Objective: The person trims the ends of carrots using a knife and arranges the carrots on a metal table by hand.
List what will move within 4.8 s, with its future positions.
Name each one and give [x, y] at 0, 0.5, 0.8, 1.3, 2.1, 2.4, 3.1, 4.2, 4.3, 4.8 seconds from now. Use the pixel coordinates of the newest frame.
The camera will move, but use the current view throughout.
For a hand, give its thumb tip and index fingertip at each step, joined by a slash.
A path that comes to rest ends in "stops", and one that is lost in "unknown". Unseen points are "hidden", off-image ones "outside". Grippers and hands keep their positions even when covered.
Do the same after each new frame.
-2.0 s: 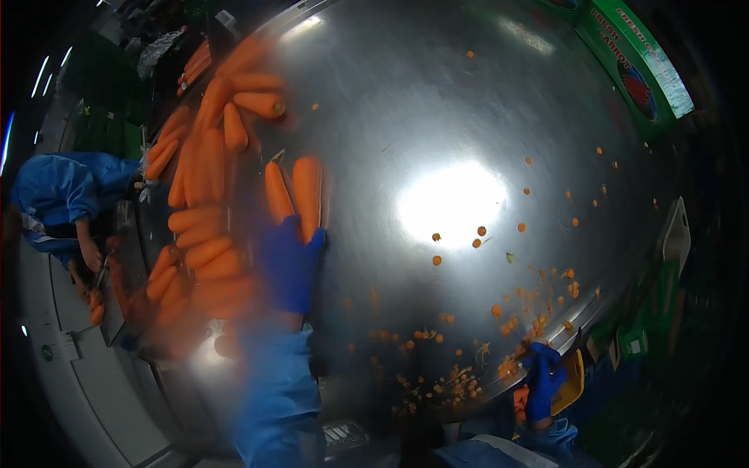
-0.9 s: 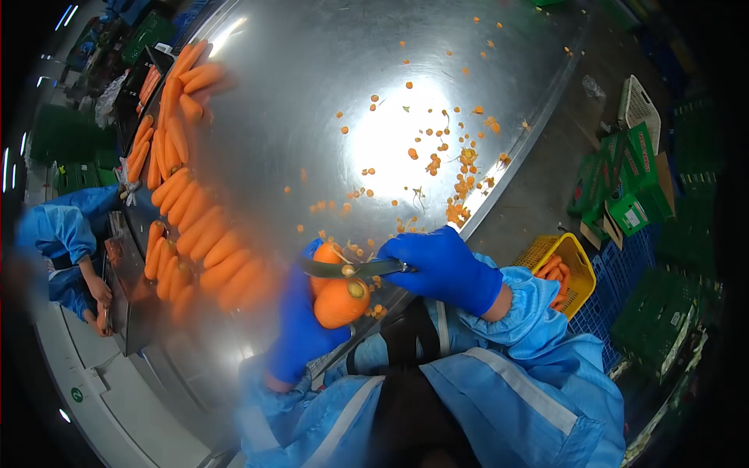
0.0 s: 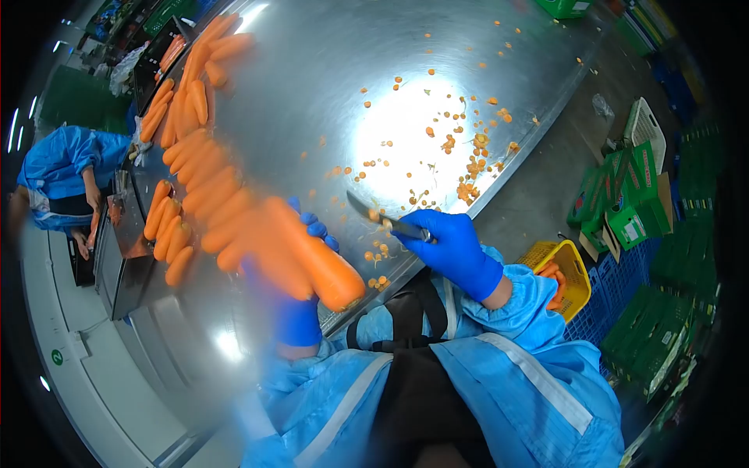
curved knife: [389, 221] [351, 276] [351, 270] [443, 174] [376, 204] [415, 206] stops
pair of carrots: [307, 257] [333, 260] [342, 259] [340, 257] [294, 280] [210, 317] [218, 307] [193, 282] stops
clear plastic tray: hidden hidden hidden hidden hidden hidden hidden [312, 314] [313, 313] [284, 307]
left hand: [265, 229]/[294, 208] [274, 239]/[325, 222] [291, 238]/[330, 222] [312, 229]/[334, 223] [240, 282]/[266, 251] [229, 325]/[201, 308] [234, 313]/[207, 294] [300, 315]/[293, 302] [299, 317]/[291, 303] [280, 317]/[275, 309]
right hand: [403, 239]/[402, 227] [385, 258]/[375, 243] [380, 250]/[377, 237] [424, 185]/[417, 180] [356, 236]/[359, 241] [405, 235]/[409, 240] [410, 237]/[411, 244] stops

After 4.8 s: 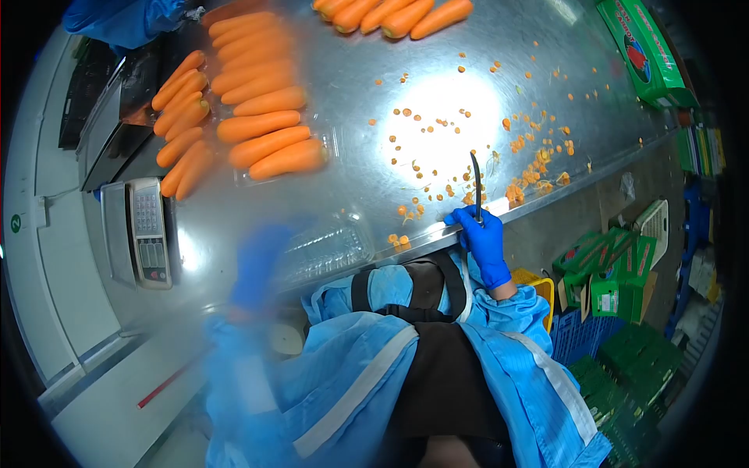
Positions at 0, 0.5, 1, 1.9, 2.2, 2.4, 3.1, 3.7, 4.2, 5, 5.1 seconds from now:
curved knife: [477, 188] [532, 157] [518, 116] [542, 179] [486, 205] [470, 228] [475, 215] [462, 213] [464, 186] [420, 164] [392, 163]
thick tapered carrot: [442, 18] [442, 18] [510, 124] [518, 153] [450, 172] [431, 178] [423, 200] [440, 204] [393, 182] [346, 201] [333, 221]
medium carrot: [407, 18] [407, 18] [407, 18] [467, 142] [431, 151] [416, 193] [432, 237] [444, 241] [365, 199] [262, 227] [253, 218]
clear plastic tray: [293, 232] hidden hidden hidden hidden hidden hidden hidden hidden [200, 244] [200, 244]
left hand: [283, 241]/[282, 230] [219, 215]/[210, 198] [426, 78]/[423, 56] [462, 119]/[468, 118] [450, 171]/[432, 142] [441, 216]/[416, 157] [445, 244]/[437, 178] [450, 259]/[436, 180] [372, 146]/[397, 139] [292, 230]/[276, 202] [289, 238]/[260, 202]
right hand: [458, 213]/[454, 219] [506, 171]/[514, 155] [524, 145]/[528, 113] [526, 188]/[508, 192] [461, 233]/[477, 198] [448, 245]/[463, 215] [490, 238]/[496, 228] [489, 228]/[494, 212] [470, 212]/[476, 205] [375, 217]/[384, 169] [361, 221]/[364, 186]

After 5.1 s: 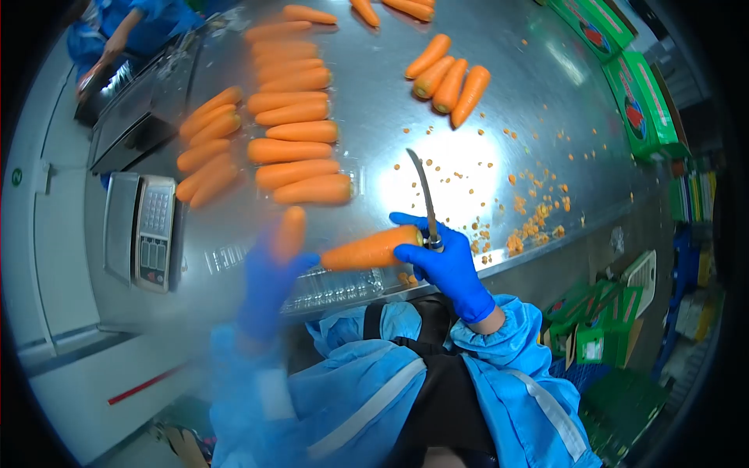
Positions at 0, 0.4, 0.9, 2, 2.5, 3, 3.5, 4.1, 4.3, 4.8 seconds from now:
curved knife: [427, 205] [344, 222] [359, 224] [406, 228] [420, 230] [424, 239] [433, 242] [470, 197] [495, 149] [479, 162]
thick tapered carrot: [372, 249] [321, 280] [257, 248] [222, 159] [220, 143] stops
medium carrot: [288, 236] [298, 269] [247, 235] [209, 155] [203, 142] stops
clear plastic tray: [234, 256] [234, 256] [247, 240] [217, 159] hidden hidden hidden hidden hidden hidden
clear plastic tray: [336, 284] [336, 284] [336, 284] [336, 284] [336, 284] [336, 281] [286, 257] hidden hidden hidden
left hand: [319, 261]/[293, 223] [319, 309]/[296, 254] [251, 267]/[243, 225] [223, 169]/[214, 143] [292, 224]/[286, 205] [315, 268]/[316, 258] [270, 253]/[272, 241] [259, 192]/[255, 168] [344, 135]/[343, 113] [461, 94]/[443, 68]
right hand: [396, 252]/[398, 222] [328, 262]/[332, 262] [348, 253]/[342, 248] [394, 259]/[388, 251] [407, 258]/[402, 247] [412, 269]/[407, 255] [421, 270]/[415, 259] [456, 219]/[451, 209] [478, 167]/[474, 159] [465, 175]/[460, 167]

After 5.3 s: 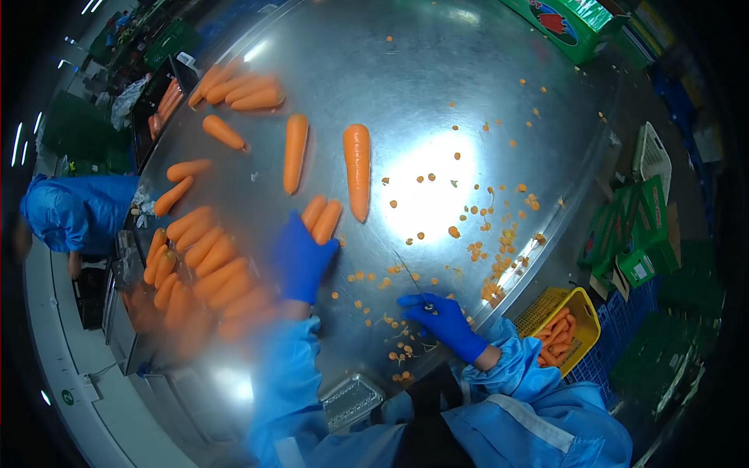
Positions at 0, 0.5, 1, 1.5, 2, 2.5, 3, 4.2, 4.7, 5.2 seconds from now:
curved knife: [414, 283] [423, 321] [396, 388] [400, 410] [402, 393] [401, 368] [397, 412] [306, 399] [351, 380] [349, 382]
pair of carrots: [321, 221] [351, 333] [381, 404] [346, 407] [348, 406] [359, 420] [327, 388] [286, 424] [256, 404] [209, 358]
clear plastic tray: hidden hidden hidden hidden hidden hidden hidden hidden [261, 403] [213, 359]
left hand: [334, 248]/[307, 215] [361, 351]/[338, 309] [405, 420]/[384, 386] [374, 412]/[350, 409] [370, 412]/[342, 393] [342, 435]/[373, 381] [285, 371]/[305, 343] [301, 433]/[274, 418] [278, 409]/[246, 397] [226, 366]/[203, 350]
right hand: [409, 313]/[404, 300] [433, 341]/[434, 330] [426, 387]/[429, 375] [431, 408]/[426, 399] [428, 386]/[428, 375] [399, 399]/[390, 382] [415, 402]/[405, 391] [318, 424]/[315, 410] [357, 404]/[354, 397] [358, 401]/[358, 387]

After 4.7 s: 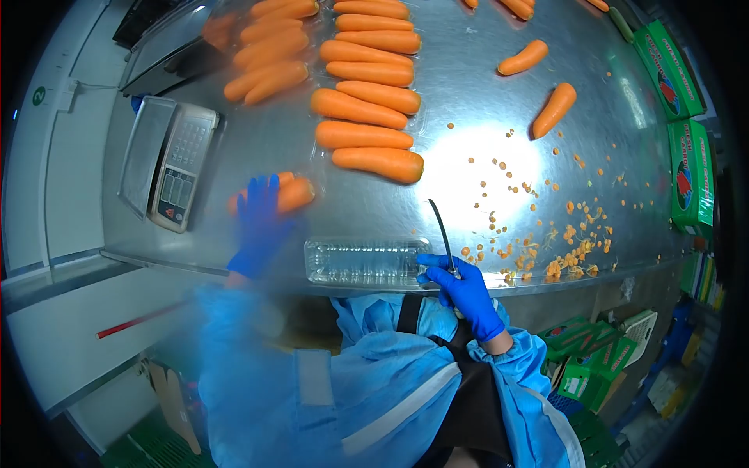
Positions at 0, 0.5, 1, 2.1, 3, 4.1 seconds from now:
curved knife: [446, 240] [439, 242] [521, 219] [519, 45] [543, 191] [545, 264]
pair of carrots: [277, 195] [258, 115] stops
long thick carrot: [554, 110] [554, 110] [554, 110] [476, 170] [507, 195] [492, 251]
slender curved carrot: [523, 58] [523, 58] [523, 58] [524, 59] [495, 233] [471, 217]
clear plastic tray: [279, 199] [258, 120] hidden hidden hidden hidden
left hand: [288, 220]/[277, 177] [263, 138]/[260, 102] [396, 111]/[398, 81] [446, 114]/[469, 133] [532, 201]/[510, 161] [497, 272]/[509, 205]
right hand: [432, 270]/[424, 261] [436, 266]/[436, 254] [505, 241]/[500, 228] [535, 66]/[532, 47] [517, 219]/[522, 197] [545, 287]/[549, 278]

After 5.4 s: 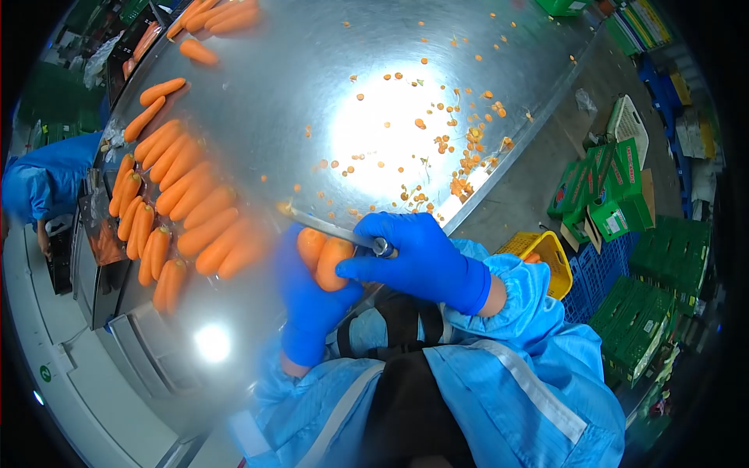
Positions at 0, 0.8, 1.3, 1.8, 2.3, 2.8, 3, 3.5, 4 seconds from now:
curved knife: [336, 232] [325, 232] [406, 161] [361, 209] [318, 256] [338, 297] [330, 296] [403, 167] [357, 219]
long thick carrot: [335, 263] [333, 287] [314, 272] [336, 269] [354, 293] [310, 275] [311, 273] [312, 283] [325, 286]
slender curved carrot: [311, 247] [318, 263] [283, 296] [313, 277] [321, 296] [276, 299] [276, 299] [282, 315] [298, 321]
left hand: [360, 272]/[312, 225] [352, 290]/[324, 226] [242, 258]/[281, 213] [285, 248]/[303, 229] [299, 272]/[315, 255] [256, 268]/[274, 243] [277, 270]/[279, 249] [247, 295]/[266, 265] [245, 316]/[264, 266]
right hand: [348, 272]/[354, 240] [338, 267]/[329, 237] [409, 201]/[407, 184] [323, 298]/[328, 219] [331, 289]/[327, 252] [367, 284]/[367, 273] [366, 282]/[364, 274] [395, 205]/[392, 209] [359, 262]/[356, 271]

